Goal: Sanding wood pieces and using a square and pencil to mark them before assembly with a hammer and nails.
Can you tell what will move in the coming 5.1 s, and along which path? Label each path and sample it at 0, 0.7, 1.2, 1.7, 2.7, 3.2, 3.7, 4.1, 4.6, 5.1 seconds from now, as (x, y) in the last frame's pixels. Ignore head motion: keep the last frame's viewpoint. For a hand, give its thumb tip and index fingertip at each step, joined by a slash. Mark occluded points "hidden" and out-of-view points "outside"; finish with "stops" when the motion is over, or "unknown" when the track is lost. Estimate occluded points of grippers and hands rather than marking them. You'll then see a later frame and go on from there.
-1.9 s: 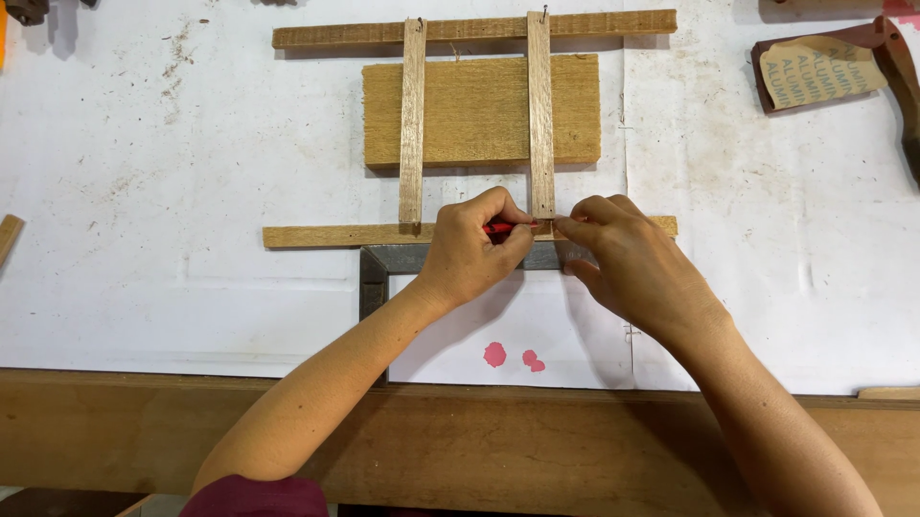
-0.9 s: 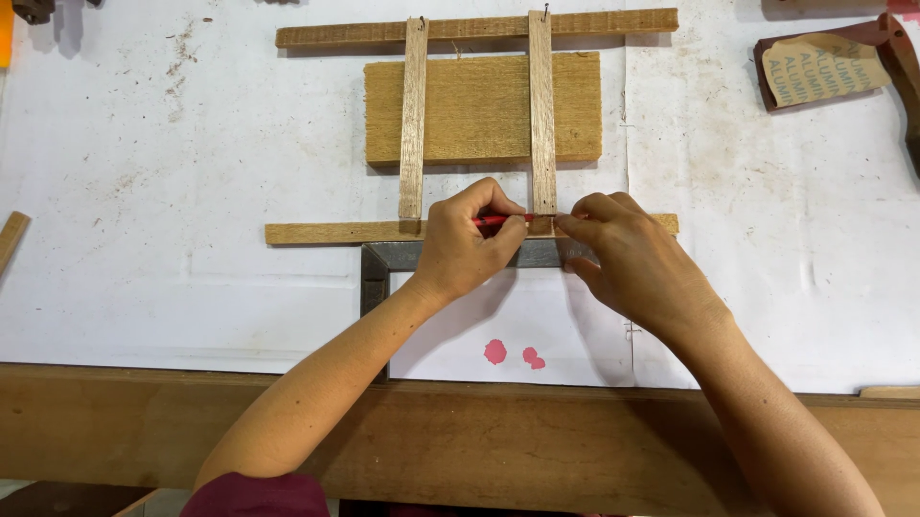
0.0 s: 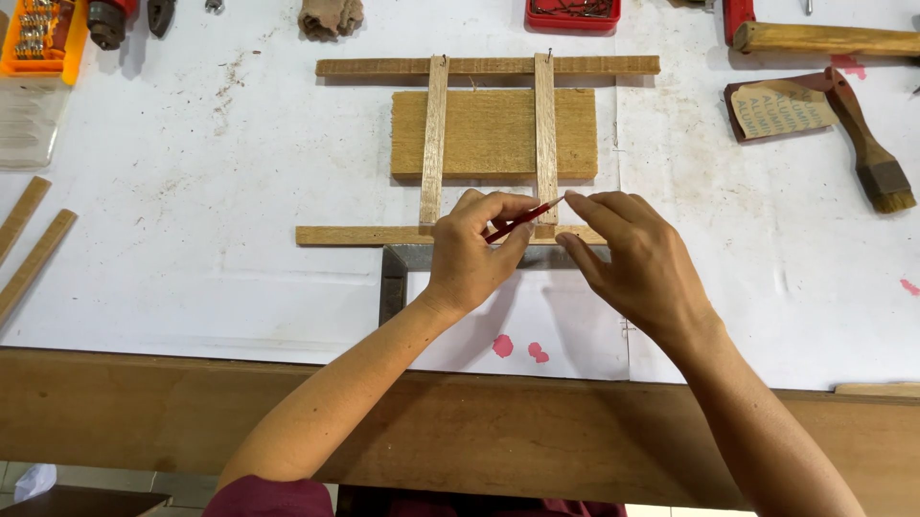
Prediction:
red pencil: (522, 218) (340, 185) (197, 152) (145, 116) (169, 101) stops
metal try square: (424, 258) (424, 258) (424, 258) (424, 258) (424, 258) (424, 258) (432, 274) (441, 267) (332, 196) (179, 111)
left hand: (528, 225)/(534, 206) (355, 187)/(356, 164) (208, 151)/(204, 133) (155, 118)/(152, 105) (226, 133)/(216, 99) (373, 267)/(359, 244) (376, 305)/(366, 285) (383, 303)/(369, 270) (262, 247)/(249, 246) (126, 154)/(115, 159)
right hand: (564, 240)/(568, 196) (369, 203)/(349, 155) (237, 181)/(199, 127) (196, 144)/(155, 102) (238, 153)/(208, 113) (391, 275)/(386, 257) (435, 303)/(430, 279) (439, 299)/(430, 273) (312, 230)/(283, 208) (147, 122)/(123, 114)

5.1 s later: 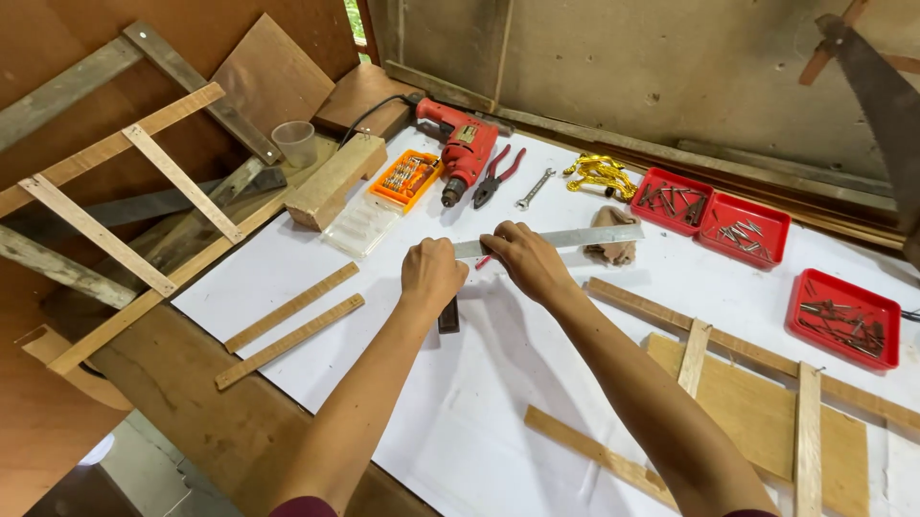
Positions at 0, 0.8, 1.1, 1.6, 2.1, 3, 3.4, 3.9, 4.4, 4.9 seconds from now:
metal try square: (486, 246) (492, 230) (488, 222) stops
long wooden strip: (654, 484) (654, 484) (654, 484) (654, 484) (654, 484) (654, 484) (654, 484) (685, 455) (699, 431) (699, 383)
wooden rail with two nailed slats: (753, 352) (753, 352) (753, 352) (753, 352) (779, 322) (768, 309) (782, 318) (782, 318) (786, 318) (791, 316)
left hand: (454, 264)/(443, 264) (492, 251)/(486, 242) (610, 334)/(618, 305) (670, 456)/(676, 439) (711, 443)/(702, 387) (733, 384)/(713, 316) (728, 409)/(733, 360) (686, 464)/(688, 441) (690, 421)/(684, 414) (698, 408)/(689, 411)
right hand: (495, 254)/(483, 243) (530, 255)/(515, 241) (634, 337)/(621, 318) (833, 513)/(839, 483) (826, 512)/(838, 450) (808, 379)/(835, 349) (847, 438)/(874, 409) outside/(844, 512) (841, 500)/(867, 496) (833, 460)/(860, 465)

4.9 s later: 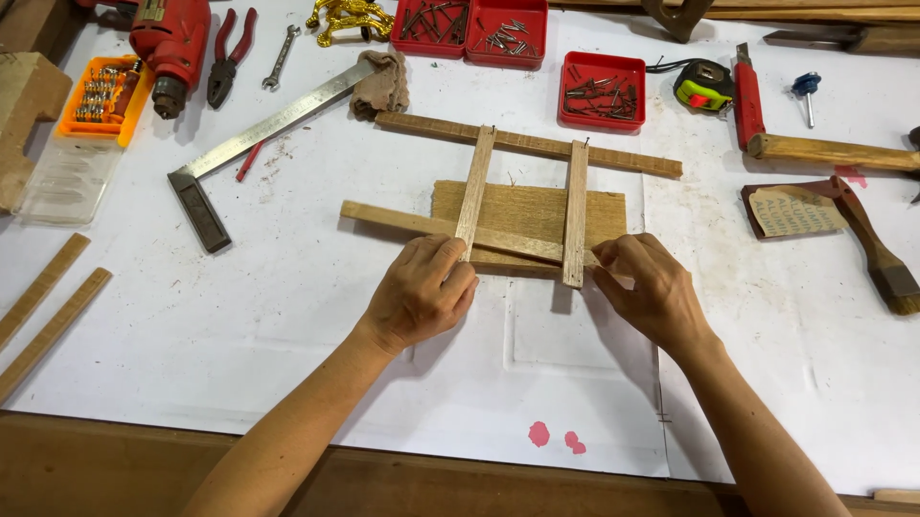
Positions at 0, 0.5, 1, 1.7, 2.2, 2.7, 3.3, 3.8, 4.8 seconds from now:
long wooden strip: (496, 240) (491, 234) (496, 236) (496, 238) (477, 238) (485, 232) (509, 241) (504, 239) (508, 249)
wooden rail with two nailed slats: (532, 145) (531, 143) (534, 142) (536, 143) (537, 141) (547, 135) stops
left hand: (469, 272)/(458, 279) (483, 271)/(475, 221) (498, 252)/(481, 213) (597, 234)/(575, 192) (585, 223)/(569, 187) (578, 294)/(579, 226) (562, 277)/(560, 246) (572, 279)/(572, 246) (573, 278)/(573, 249)
right hand: (594, 269)/(610, 265) (595, 281)/(603, 203) (569, 306)/(595, 181) (630, 267)/(617, 249) (611, 271)/(587, 248) (647, 267)/(643, 235) (684, 276)/(680, 255) (624, 280)/(619, 247) (608, 273)/(599, 248)

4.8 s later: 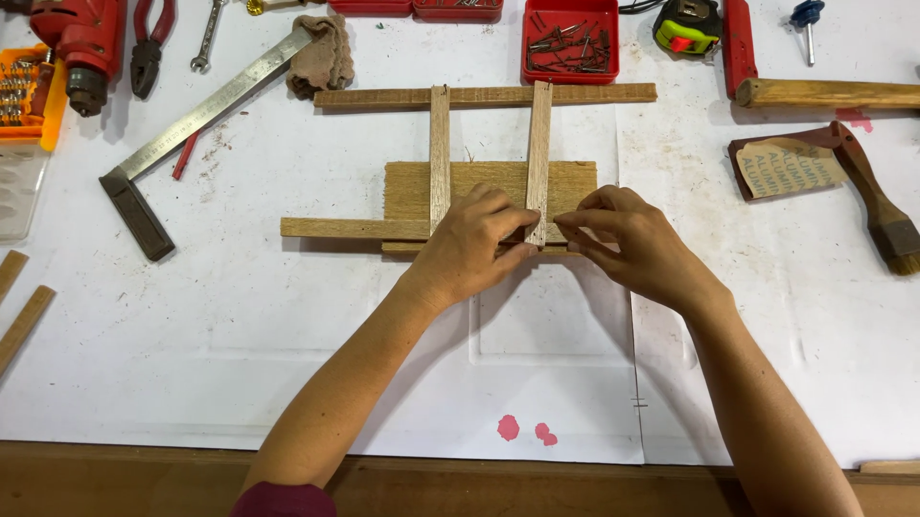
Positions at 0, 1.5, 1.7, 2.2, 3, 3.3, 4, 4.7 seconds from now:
left hand: (534, 255)/(532, 223) (527, 245)/(522, 231) (531, 244)/(522, 233) (532, 241)/(522, 236) (553, 146)/(548, 137) (548, 48)/(547, 42) (512, 38)/(517, 31) (514, 43)/(518, 14)
right hand: (570, 246)/(559, 220) (568, 246)/(557, 221) (565, 247)/(555, 220) (563, 246)/(551, 220) (577, 154)/(566, 126) (575, 70)/(562, 43) (533, 56)/(527, 40) (545, 48)/(539, 24)

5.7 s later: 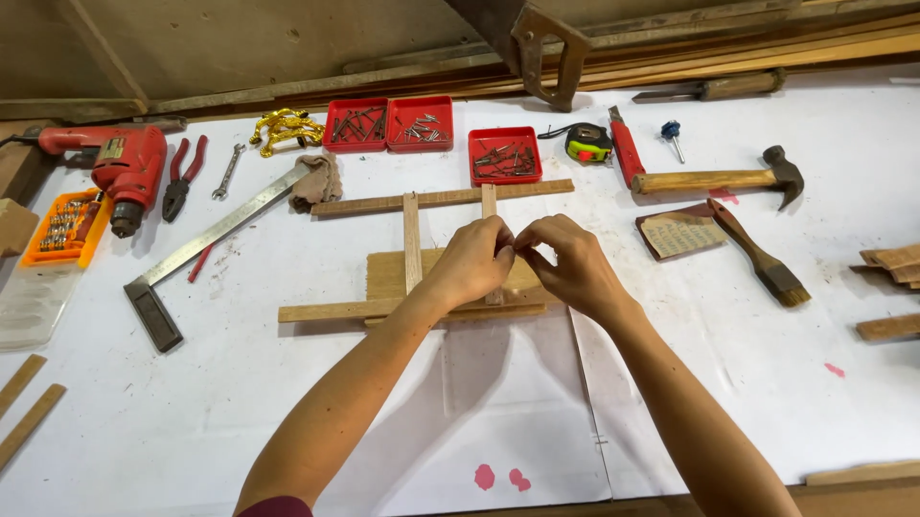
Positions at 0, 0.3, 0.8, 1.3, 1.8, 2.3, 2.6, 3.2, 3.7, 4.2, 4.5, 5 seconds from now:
long wooden strip: (407, 306) (407, 306) (407, 306) (407, 306) (407, 306) (407, 306) (407, 306) (407, 306) (407, 306) (421, 288) stops
claw hammer with wooden handle: (727, 180) (727, 180) (727, 180) (703, 203) (706, 199) (593, 165) (480, 240) (445, 298) (445, 302) (442, 305) (440, 302) (429, 304)
small nail: (513, 246) (578, 247) (770, 208) (781, 205) (793, 194) (648, 184) (529, 238) (482, 272) (485, 278) (492, 269) (497, 264) (504, 254)
left hand: (509, 250)/(505, 248) (574, 256)/(570, 244) (751, 205)/(756, 200) (739, 211)/(749, 193) (771, 188)/(765, 167) (620, 170)/(600, 156) (510, 234)/(492, 227) (469, 280)/(459, 271) (469, 285)/(459, 282) (466, 284)/(458, 282) (465, 278)/(460, 282) (455, 277)/(450, 281)
right hand: (527, 257)/(521, 246) (595, 267)/(589, 242) (775, 223)/(772, 209) (780, 216)/(782, 204) (790, 203)/(796, 192) (653, 186)/(656, 178) (540, 243)/(544, 236) (491, 277)/(489, 270) (493, 287)/(491, 277) (486, 285)/(479, 274) (497, 289)/(490, 277) (517, 252)/(515, 249)

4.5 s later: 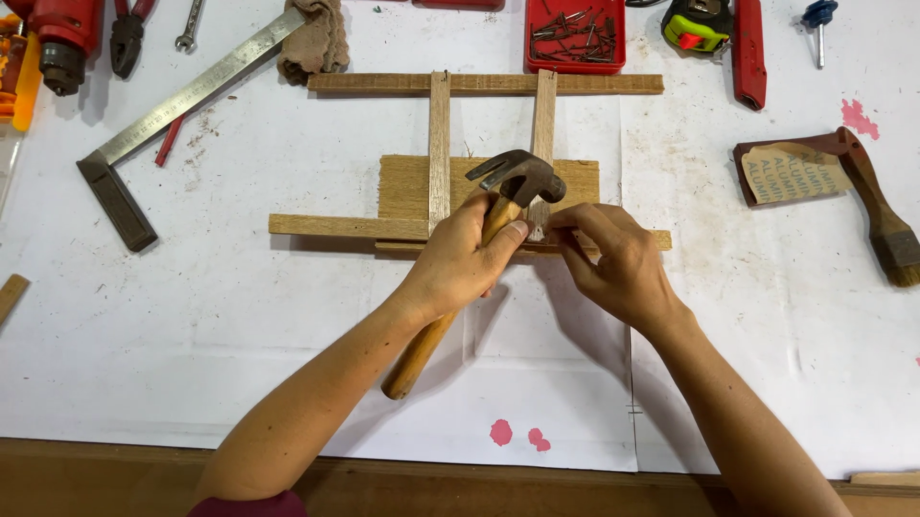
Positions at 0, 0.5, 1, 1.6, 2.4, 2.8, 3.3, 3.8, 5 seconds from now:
claw hammer with wooden handle: (483, 244) (469, 248) (463, 252) (468, 248) (478, 258) (476, 260) stops
small nail: (568, 207) (582, 196) hidden hidden hidden (547, 252) (557, 231) (546, 238) (542, 240)
left hand: (526, 226)/(513, 223) (512, 224)/(502, 224) (489, 241)/(488, 200) (490, 243)/(490, 203) (508, 251)/(508, 217) (508, 253)/(504, 230) (508, 253)/(506, 214) stops
right hand: (561, 240)/(557, 226) (602, 195)/(600, 191) (539, 296)/(544, 290) (569, 285)/(569, 274) (561, 288)/(564, 270) (562, 264)/(558, 253) (570, 241)/(565, 232) (560, 238)/(557, 233) (560, 241)/(558, 231)

